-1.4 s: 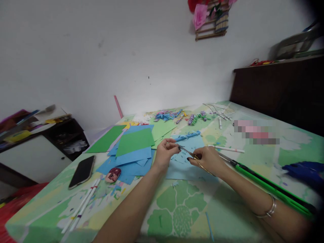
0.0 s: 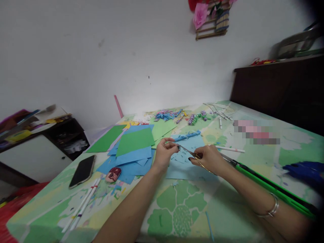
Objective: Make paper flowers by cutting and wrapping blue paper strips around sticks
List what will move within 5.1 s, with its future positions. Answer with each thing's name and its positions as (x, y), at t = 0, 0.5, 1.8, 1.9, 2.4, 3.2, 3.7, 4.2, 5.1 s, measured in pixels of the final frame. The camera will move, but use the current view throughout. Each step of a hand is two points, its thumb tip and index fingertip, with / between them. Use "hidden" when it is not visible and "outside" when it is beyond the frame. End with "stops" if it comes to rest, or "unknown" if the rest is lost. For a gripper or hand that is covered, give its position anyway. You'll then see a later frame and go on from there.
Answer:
small blue paper piece: (179, 145) (178, 145) (188, 152) (187, 152) (188, 153) (187, 152) stops
left hand: (179, 147)/(173, 141) (178, 147)/(173, 140) (188, 151)/(181, 146) (188, 151)/(181, 146) (189, 153)/(182, 146) (188, 152)/(183, 149) (189, 152)/(182, 149) (187, 149)/(181, 148) (185, 148)/(182, 146)
right hand: (191, 158)/(199, 164) (192, 159)/(199, 163) (189, 154)/(186, 151) (189, 154)/(186, 151) (191, 153)/(188, 153) (191, 152)/(188, 151) (190, 153)/(186, 153) (191, 151)/(185, 150) (190, 148)/(190, 150)

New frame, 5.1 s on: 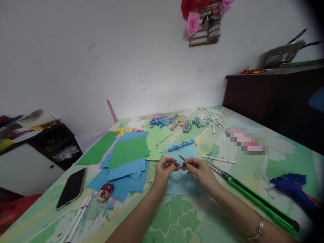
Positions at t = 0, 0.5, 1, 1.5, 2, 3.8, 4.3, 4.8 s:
small blue paper piece: (180, 165) (181, 167) (173, 164) (166, 161) (162, 161) (181, 170) (184, 171) (185, 167)
left hand: (178, 164)/(176, 161) (182, 163)/(182, 165) (177, 162)/(176, 165) (167, 157)/(166, 160) (158, 159)/(159, 158) (179, 170)/(178, 173) (184, 170)/(180, 174) unknown
right hand: (184, 164)/(183, 165) (181, 167)/(181, 171) (185, 169)/(183, 170) (187, 176)/(185, 181) (192, 168)/(189, 169) (199, 160)/(193, 157) unknown

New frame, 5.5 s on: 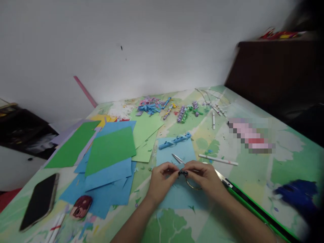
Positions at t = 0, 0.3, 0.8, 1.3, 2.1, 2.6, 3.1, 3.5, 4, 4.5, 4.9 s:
left hand: (181, 173)/(180, 173) (181, 173)/(179, 173) (182, 174)/(179, 175) (182, 173)/(178, 173) (184, 175)/(178, 171) (183, 177)/(178, 170) (184, 179)/(180, 173) (180, 180)/(179, 170) (180, 180)/(182, 175) stops
right hand: (186, 172)/(183, 173) (185, 173)/(184, 167) (185, 171)/(186, 171) (184, 171)/(186, 173) (185, 174)/(185, 173) (184, 179)/(183, 175) (186, 178)/(185, 175) (187, 178)/(183, 177) (188, 180)/(184, 177) stops

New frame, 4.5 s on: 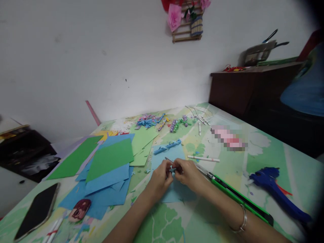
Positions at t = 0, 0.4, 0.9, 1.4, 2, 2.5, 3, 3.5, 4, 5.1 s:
small blue paper piece: (173, 169) (171, 170) (168, 168) (172, 167) (169, 171) (169, 173) (171, 171) (166, 168) (166, 166) (165, 165)
left hand: (169, 175)/(173, 168) (168, 176)/(173, 168) (167, 172)/(162, 162) (165, 170)/(163, 161) (170, 168)/(170, 171) (171, 170)/(171, 171) (172, 169)/(168, 171) (169, 166)/(165, 168) (167, 166)/(165, 163) (166, 166)/(167, 168)
right hand: (178, 173)/(173, 172) (178, 172)/(174, 172) (173, 167)/(171, 167) (175, 169)/(175, 171) (170, 172)/(171, 172) (173, 171)/(174, 172) (173, 168)/(172, 165) (179, 166)/(177, 165) (180, 175)/(179, 168) (174, 176)/(177, 177)

